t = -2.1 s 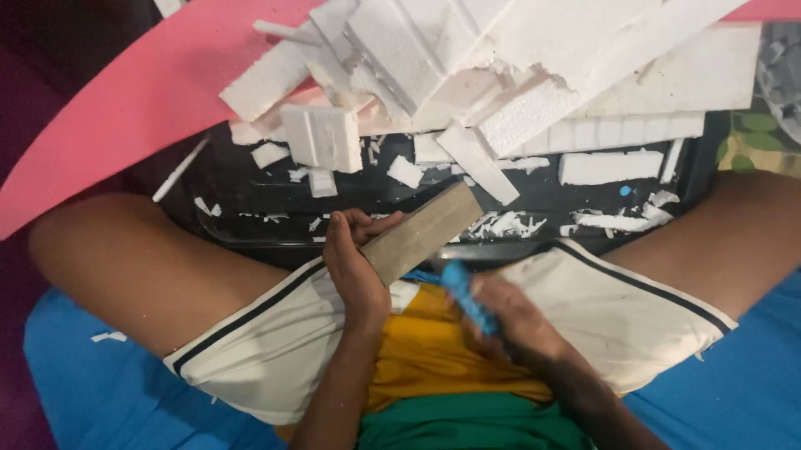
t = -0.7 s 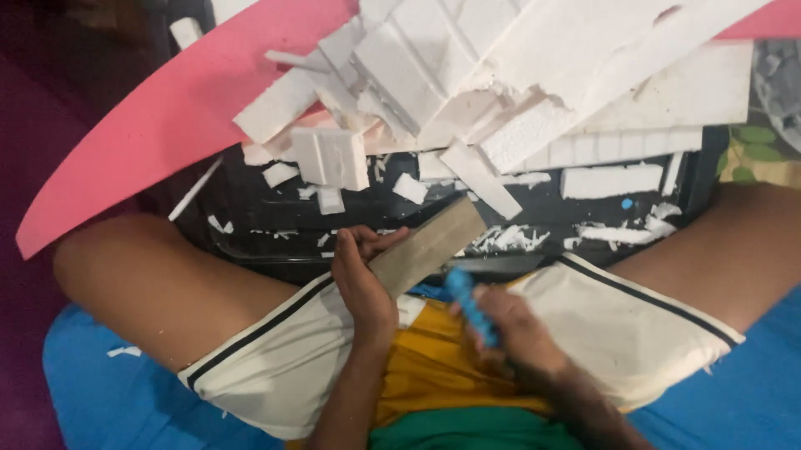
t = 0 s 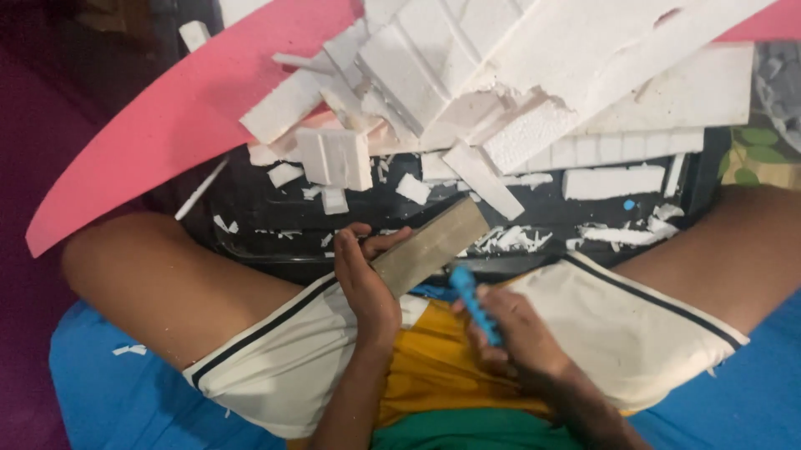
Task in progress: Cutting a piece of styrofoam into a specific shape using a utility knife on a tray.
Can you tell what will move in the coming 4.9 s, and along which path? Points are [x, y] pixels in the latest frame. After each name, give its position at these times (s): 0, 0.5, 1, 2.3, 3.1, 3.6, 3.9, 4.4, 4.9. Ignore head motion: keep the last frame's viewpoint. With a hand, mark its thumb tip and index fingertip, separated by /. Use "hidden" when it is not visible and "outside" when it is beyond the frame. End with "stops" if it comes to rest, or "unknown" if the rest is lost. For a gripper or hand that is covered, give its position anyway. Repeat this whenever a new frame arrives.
gray rectangular sharpening stone: [429, 247] [431, 251] [433, 253] [461, 280] stops
blue utility knife: [473, 304] [481, 299] [500, 322] [489, 340] [485, 341] [505, 315] [490, 317] [506, 317] [508, 316]
left hand: [344, 234]/[370, 234] [346, 236]/[373, 238] [374, 237]/[378, 245] [393, 236]/[409, 245] [383, 237]/[407, 247] [383, 234]/[409, 236] [379, 234]/[407, 231] stops
right hand: [477, 289]/[456, 313] [491, 288]/[464, 313] [507, 299]/[473, 313] [481, 361]/[495, 359] [480, 364]/[483, 364] [507, 338]/[490, 273] [479, 366]/[477, 302] [489, 348]/[473, 322] [483, 349]/[496, 278]

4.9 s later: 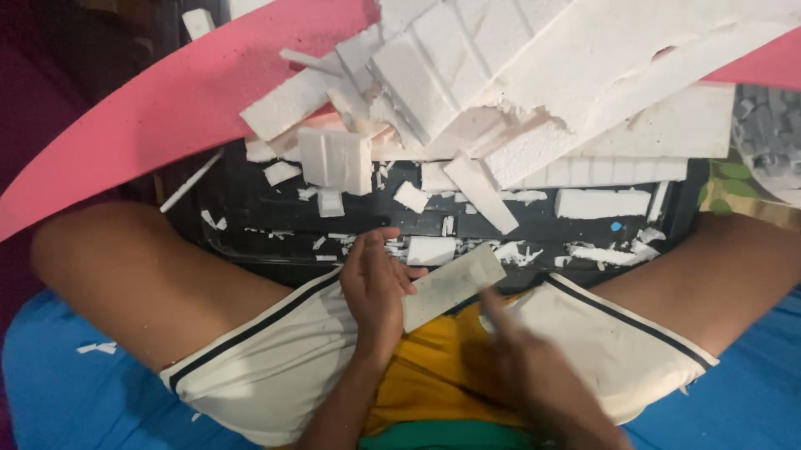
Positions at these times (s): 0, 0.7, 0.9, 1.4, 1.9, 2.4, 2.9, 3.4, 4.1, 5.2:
gray rectangular sharpening stone: [451, 285] [457, 286] [462, 285] [422, 243] [425, 248] [439, 244] stops
blue utility knife: [496, 325] [514, 319] [526, 320] [502, 309] [465, 275] [462, 279] [456, 292] [456, 270] [459, 275] [456, 259]
left hand: [374, 238]/[403, 234] [456, 303]/[446, 263] [442, 322]/[454, 280] [425, 277]/[414, 246] [410, 290]/[438, 253] [440, 299]/[438, 262] [425, 306]/[438, 264] [421, 287]/[446, 242] [446, 278]/[448, 252] [424, 289]/[445, 246]
right hand: [470, 357]/[484, 287] [514, 340]/[504, 280] [520, 337]/[519, 282] [491, 325]/[493, 265] [463, 295]/[478, 276] [463, 299]/[479, 284] [454, 310]/[461, 303] [455, 289]/[464, 283] [455, 295]/[471, 286] [455, 285]/[465, 276]

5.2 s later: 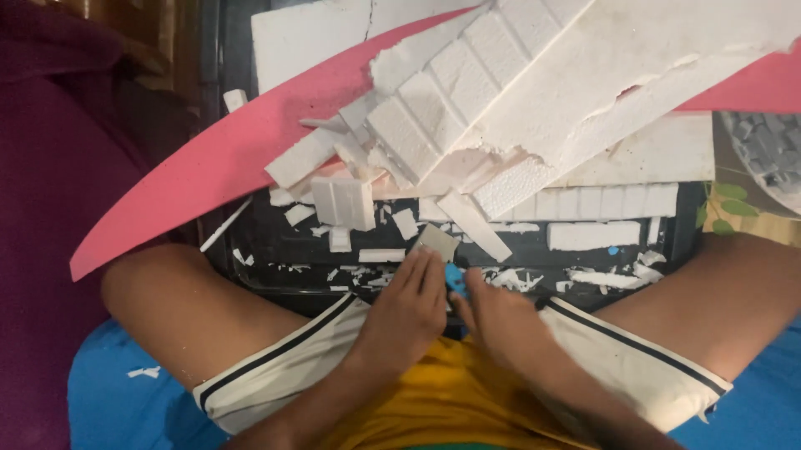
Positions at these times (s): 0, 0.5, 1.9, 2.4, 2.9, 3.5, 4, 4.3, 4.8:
blue utility knife: [457, 283] [450, 296] [453, 321] [452, 327] [446, 292] [449, 304] [451, 288] stops
left hand: [427, 311]/[444, 271] [424, 314]/[431, 281] [440, 332]/[441, 305] [443, 319]/[439, 309] [427, 291]/[431, 267] [427, 311]/[434, 282] [435, 295]/[435, 267] [440, 301]/[439, 269] [431, 312]/[440, 273]
right hand: [456, 307]/[466, 299] [451, 312]/[459, 299] [445, 340]/[456, 335] [443, 338]/[444, 313] [439, 307]/[451, 306] [442, 319]/[456, 315] [445, 297]/[456, 296] [449, 305]/[462, 313] [448, 308]/[462, 305]

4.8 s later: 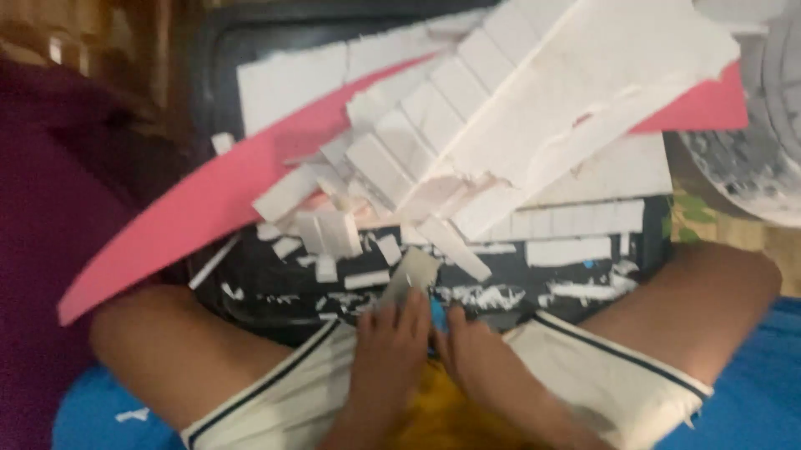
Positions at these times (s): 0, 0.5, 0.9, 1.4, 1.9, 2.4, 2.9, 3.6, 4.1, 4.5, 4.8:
blue utility knife: [438, 318] [441, 323] [434, 304] [437, 315] [442, 333] [438, 317] [435, 308] [429, 341] [423, 332] [419, 354] [417, 352]
left hand: [419, 337]/[425, 297] [422, 332]/[429, 306] [415, 310]/[420, 285] [418, 329]/[424, 294] [429, 338]/[431, 313] [422, 327]/[426, 295] [418, 327]/[423, 284] [417, 352]/[418, 319] [409, 360]/[407, 310] [405, 373]/[403, 331] [404, 368]/[401, 333]
right hand: [435, 332]/[449, 328] [434, 338]/[452, 345] [428, 317]/[441, 321] [429, 328]/[445, 333] [439, 349]/[451, 352] [430, 331]/[436, 317] [426, 318]/[438, 329] [424, 355]/[443, 356] [415, 346]/[433, 353] [414, 365]/[433, 360] [412, 367]/[429, 363]

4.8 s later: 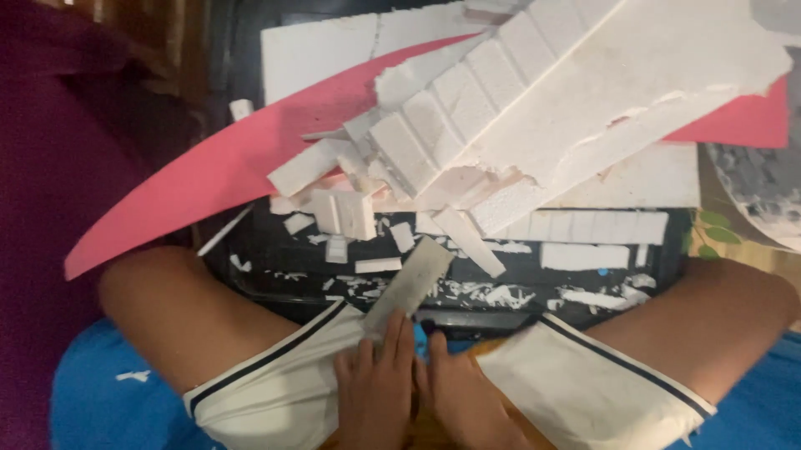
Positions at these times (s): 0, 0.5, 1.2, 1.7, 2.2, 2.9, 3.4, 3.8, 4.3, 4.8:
blue utility knife: [421, 342] [431, 327] [465, 368] [475, 373] [469, 378] [477, 380] [480, 386] [468, 350] [452, 337] [453, 339]
left hand: [407, 358]/[408, 322] [419, 343]/[418, 306] [380, 355]/[378, 296] [366, 306]/[367, 279] [415, 335]/[436, 311] [428, 332]/[437, 339] [428, 338]/[440, 336] [382, 307]/[392, 295] [436, 331]/[424, 290] [453, 343]/[434, 288]
right hand: [414, 358]/[431, 355] [422, 340]/[441, 342] [437, 343]/[429, 352] [483, 346]/[442, 375] [481, 353]/[435, 383] [491, 354]/[444, 386] [491, 358]/[442, 391] [468, 322]/[427, 340] [447, 314]/[442, 346] [448, 317]/[448, 339]

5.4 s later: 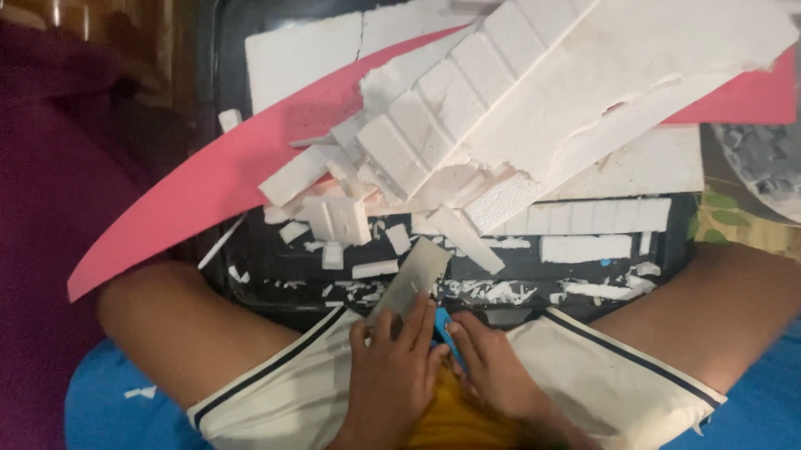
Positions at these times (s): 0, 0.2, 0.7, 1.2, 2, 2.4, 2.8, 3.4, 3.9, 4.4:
blue utility knife: [448, 336] [454, 325] [454, 316] [449, 345] [452, 333] [454, 340] [456, 321] [455, 312] [459, 335] [451, 324]
left hand: [445, 346]/[431, 302] [447, 321]/[437, 281] [445, 313]/[435, 277] [442, 345]/[430, 306] [449, 314]/[434, 282] [446, 348]/[438, 307] [447, 322]/[437, 282] [445, 309]/[436, 276] [447, 336]/[439, 300] [450, 317]/[434, 287]
right hand: [450, 324]/[452, 347] [455, 311]/[451, 330] [458, 301]/[457, 324] [448, 333]/[447, 352] [452, 315]/[445, 338] [457, 329]/[467, 360] [458, 308]/[461, 341] [460, 311]/[460, 315] [455, 319]/[466, 354] [452, 321]/[450, 340]

